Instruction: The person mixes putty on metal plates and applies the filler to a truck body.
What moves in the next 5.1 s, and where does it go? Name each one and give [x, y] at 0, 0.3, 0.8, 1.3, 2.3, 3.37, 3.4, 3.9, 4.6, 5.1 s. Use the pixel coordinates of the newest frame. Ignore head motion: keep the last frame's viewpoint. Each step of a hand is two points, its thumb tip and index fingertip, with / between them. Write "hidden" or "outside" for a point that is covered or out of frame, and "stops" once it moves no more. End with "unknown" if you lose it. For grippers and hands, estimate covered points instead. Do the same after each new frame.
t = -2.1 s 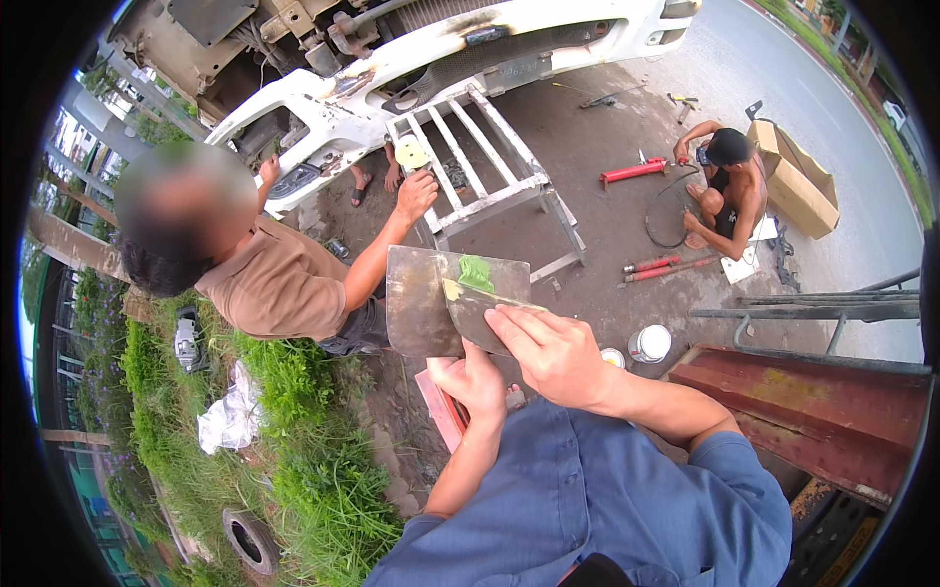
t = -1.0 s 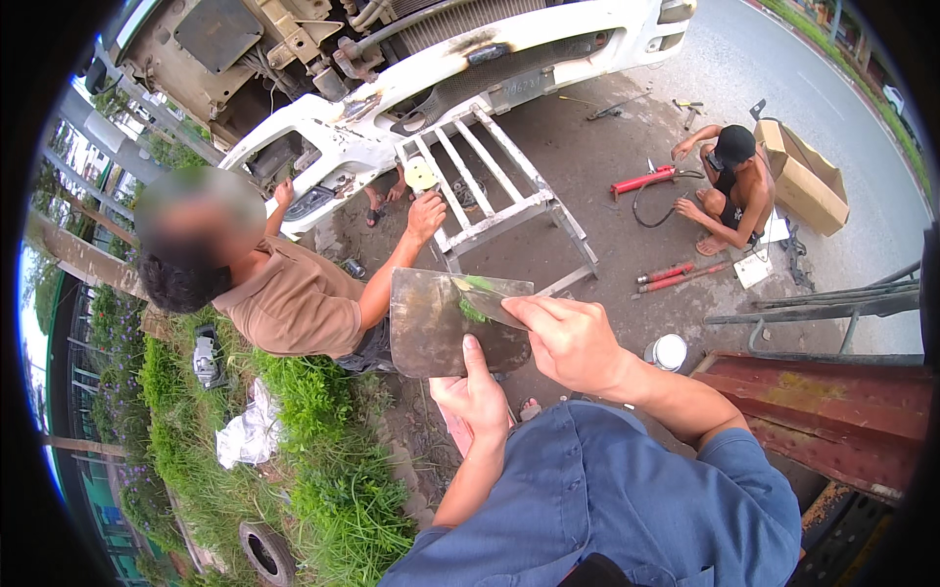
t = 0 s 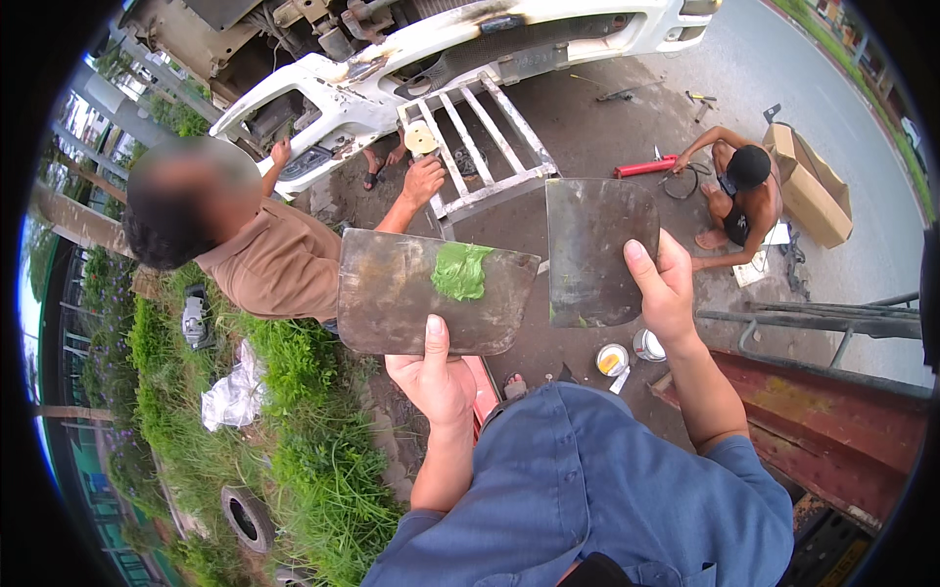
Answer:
large metal mixing plate: [435, 293] [443, 306] [472, 302] [485, 301] [456, 290] [452, 297] [452, 295] [463, 306] [439, 293] [451, 301]
dark metal scraper: [599, 251] [535, 282] [585, 227] [575, 280] [506, 290] [499, 289] [498, 289] [521, 286] [545, 270] [577, 222]
lump of green putty: [460, 270] [489, 272] [533, 223] [520, 280] [483, 265] [478, 275] [483, 266] [486, 269] [488, 263] [523, 211]
left hand: [435, 324]/[417, 299] [472, 332]/[465, 308] [457, 320]/[449, 298] [486, 314]/[471, 295] [475, 314]/[468, 298] [467, 317]/[459, 302] [468, 316]/[459, 302] [469, 318]/[453, 293] [468, 324]/[456, 300] [437, 319]/[430, 296]
right hand: [619, 249]/[604, 241] [556, 267]/[540, 260] [597, 248]/[584, 229] [614, 293]/[590, 281] [547, 325]/[518, 298] [543, 313]/[521, 288] [544, 316]/[519, 292] [568, 304]/[534, 288] [568, 256]/[551, 251] [588, 243]/[569, 223]

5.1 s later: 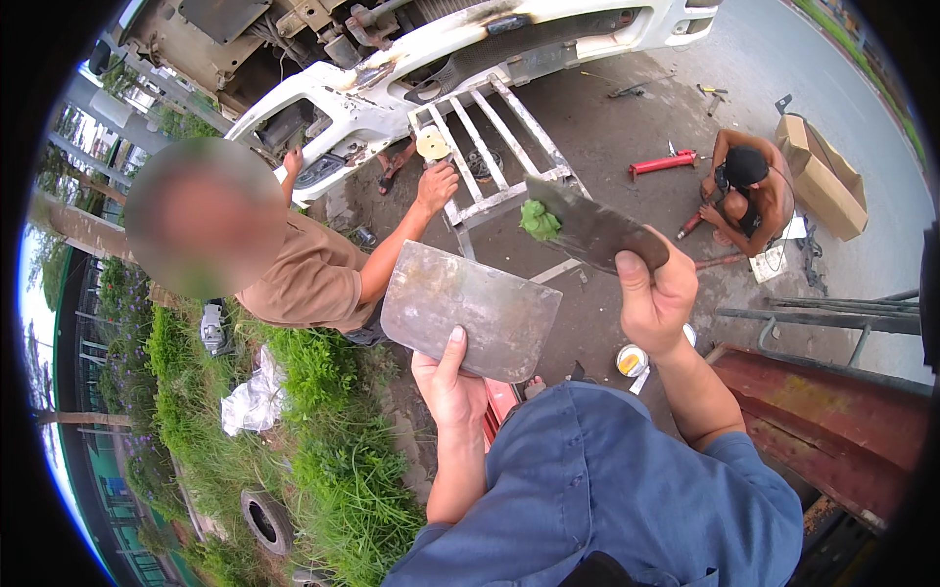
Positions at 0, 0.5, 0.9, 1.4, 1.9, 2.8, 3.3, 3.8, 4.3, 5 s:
large metal mixing plate: [468, 310] [475, 300] [479, 303] [466, 294] [458, 307] [481, 322] [484, 315] [431, 309] [446, 329] [417, 319]
dark metal scraper: [593, 230] [580, 279] [551, 267] [515, 289] [506, 293] [511, 294] [568, 291] [559, 277] [577, 233] [589, 260]
lump of green putty: [539, 220] [509, 283] [513, 259] [505, 262] [480, 273] [505, 302] [506, 303] [471, 274] [519, 229] [454, 292]
left hand: [454, 329]/[447, 305] [467, 322]/[448, 294] [501, 319]/[492, 302] [485, 316]/[477, 300] [480, 326]/[470, 309] [473, 334]/[455, 310] [466, 330]/[451, 300] [443, 334]/[432, 308] [424, 348]/[424, 326] [431, 344]/[412, 325]
right hand: [605, 252]/[586, 232] [618, 291]/[598, 276] [564, 287]/[555, 261] [548, 334]/[524, 307] [554, 320]/[528, 295] [555, 300]/[531, 287] [615, 306]/[579, 296] [581, 265]/[565, 263] [602, 249]/[584, 236] [611, 275]/[602, 271]

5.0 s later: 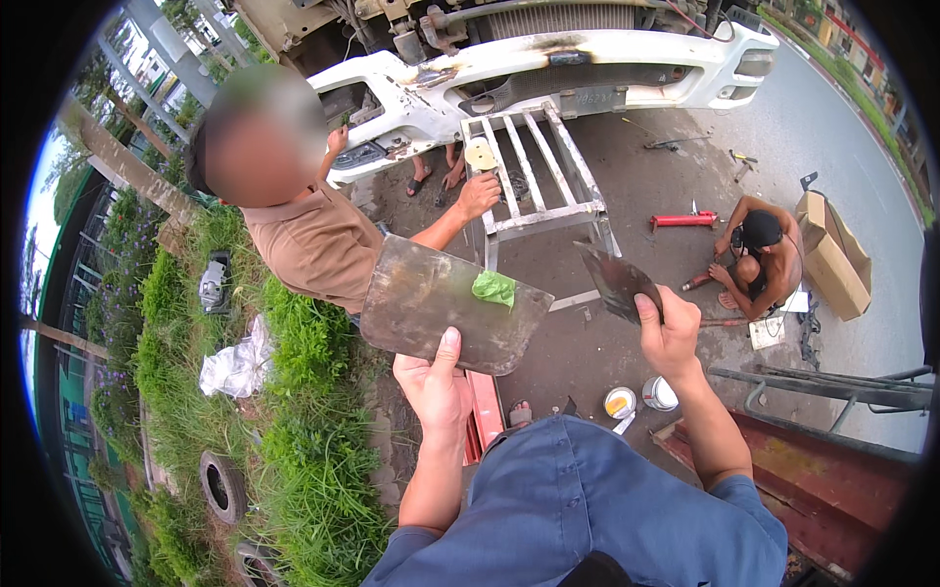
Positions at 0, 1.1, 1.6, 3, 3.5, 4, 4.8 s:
large metal mixing plate: [454, 305] [447, 314] [456, 308] [492, 318] [455, 306] [466, 321] [473, 321]
dark metal scraper: [618, 283] [497, 313] [505, 301] [570, 308] [574, 297] [593, 259] [619, 324]
lump of green putty: [493, 288] [493, 283] [502, 278] [521, 309] [504, 278] [555, 241] [505, 299]
left hand: [462, 331]/[447, 310] [474, 336]/[462, 320] [474, 329]/[466, 314] [488, 329]/[480, 305] [478, 328]/[465, 308] [456, 341]/[451, 320] [469, 338]/[454, 316]
right hand: [635, 300]/[627, 296] [538, 343]/[520, 311] [547, 335]/[529, 307] [609, 324]/[580, 312] [598, 287]/[582, 282] [617, 264]/[601, 250] [627, 323]/[619, 314]

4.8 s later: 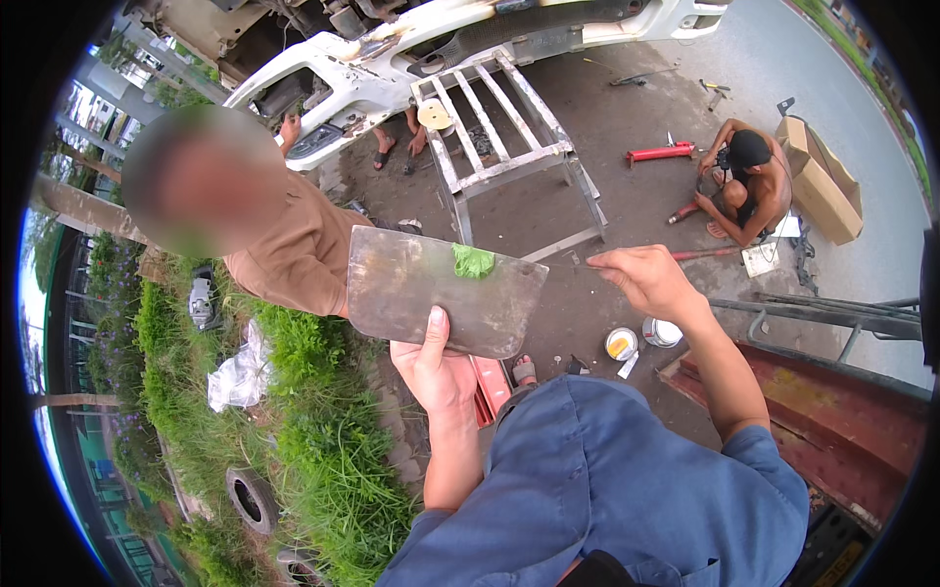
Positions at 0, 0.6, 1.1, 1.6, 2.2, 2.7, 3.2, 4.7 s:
large metal mixing plate: [442, 291] [471, 282] [477, 279] [465, 279] [453, 278] [461, 277] [444, 265] [480, 267]
dark metal scraper: [602, 270] [518, 278] [531, 276] [515, 272] [508, 263] [536, 271] [617, 239] [554, 261]
lump of green putty: [473, 261] [517, 247] [521, 245] [508, 244] [496, 240] [495, 255] [476, 254] [525, 245]
left hand: [441, 310]/[422, 289] [501, 298]/[487, 282] [497, 297]/[483, 279] [486, 297]/[467, 279] [472, 295]/[452, 274] [471, 298]/[456, 264] [433, 291]/[413, 258] [500, 309]/[497, 284]
right hand: [610, 268]/[601, 259] [560, 300]/[542, 272] [559, 309]/[551, 277] [552, 301]/[535, 271] [555, 289]/[534, 264] [581, 292]/[551, 272] [632, 215]/[615, 193] [566, 258]/[557, 240]

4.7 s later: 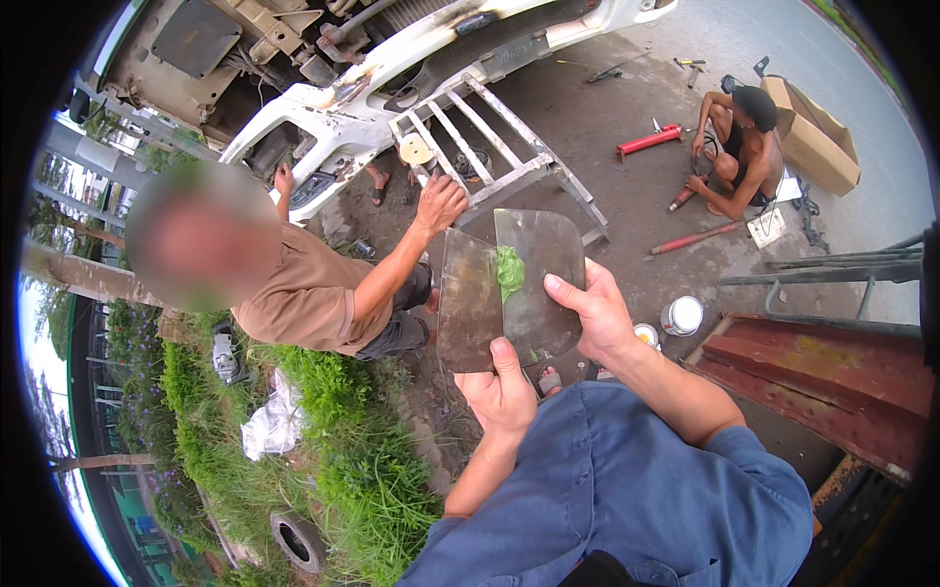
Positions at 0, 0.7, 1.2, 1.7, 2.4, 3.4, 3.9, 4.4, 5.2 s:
large metal mixing plate: [470, 301] [472, 304] [448, 280] [468, 280] [460, 287] [457, 308] [472, 313] [428, 304] [470, 310]
dark metal scraper: [540, 282] [542, 298] [618, 250] [510, 280] [507, 284] [499, 294] [530, 286] [564, 262] [505, 286]
lump of green putty: [510, 271] [502, 288] [490, 248] [508, 247] [502, 255] [486, 270] [497, 305] [469, 266] [487, 262]
left hand: [494, 338]/[489, 313] [483, 323]/[465, 293] [459, 309]/[436, 285] [500, 295]/[484, 282] [485, 306]/[464, 289] [470, 322]/[447, 304] [469, 327]/[449, 297] [451, 324]/[426, 303] [470, 323]/[446, 299]
right hand: [550, 278]/[541, 260] [590, 303]/[553, 294] [638, 259]/[627, 246] [552, 302]/[529, 270] [550, 311]/[527, 278] [552, 310]/[526, 290] [578, 301]/[546, 288] [597, 244]/[579, 238] [548, 295]/[525, 279]

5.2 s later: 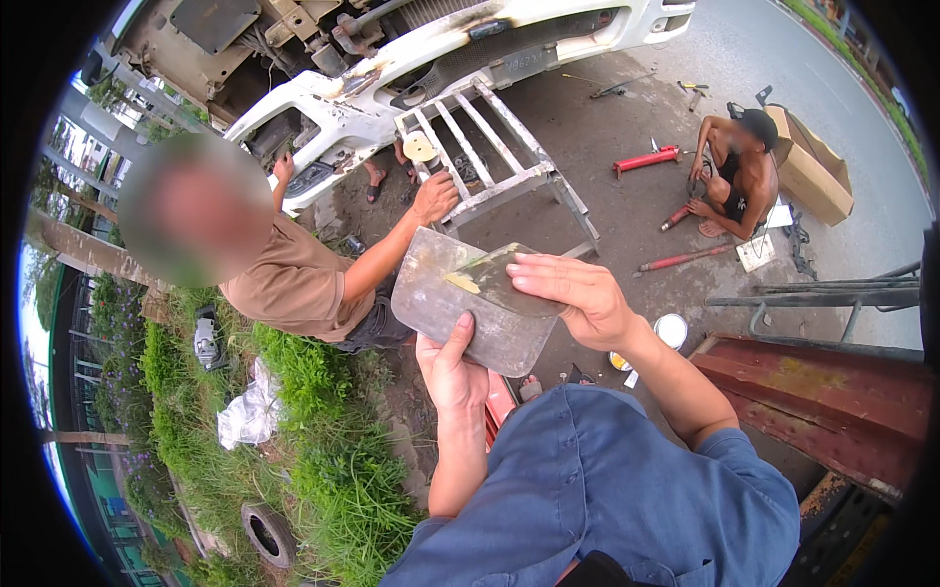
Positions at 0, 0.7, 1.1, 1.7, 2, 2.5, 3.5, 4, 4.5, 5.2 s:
large metal mixing plate: [467, 304] [469, 300] [452, 282] [454, 285] [455, 288] [457, 289] [402, 274] [435, 295] [466, 300] [382, 321]
dark metal scraper: [507, 280] [560, 264] [502, 294] [499, 283] [500, 278] [502, 274] [579, 240] [529, 272] [519, 256] [587, 255]
lump of green putty: [490, 256] [504, 254] [491, 257] [490, 255] [482, 269] [482, 276] [429, 252] [478, 254] [437, 273] [393, 294]
left hand: [466, 316]/[443, 291] [495, 314]/[480, 294] [479, 302]/[456, 286] [471, 304]/[446, 286] [472, 306]/[449, 288] [472, 308]/[450, 290] [409, 304]/[376, 282] [465, 320]/[451, 295] [444, 316]/[426, 292] [372, 337]/[355, 316]
right hand: [548, 293]/[527, 274] [572, 264]/[566, 253] [538, 320]/[516, 290] [536, 316]/[512, 288] [540, 306]/[521, 280] [546, 304]/[525, 279] [603, 246]/[591, 241] [550, 248]/[534, 247] [557, 262]/[535, 246] [601, 264]/[594, 257]

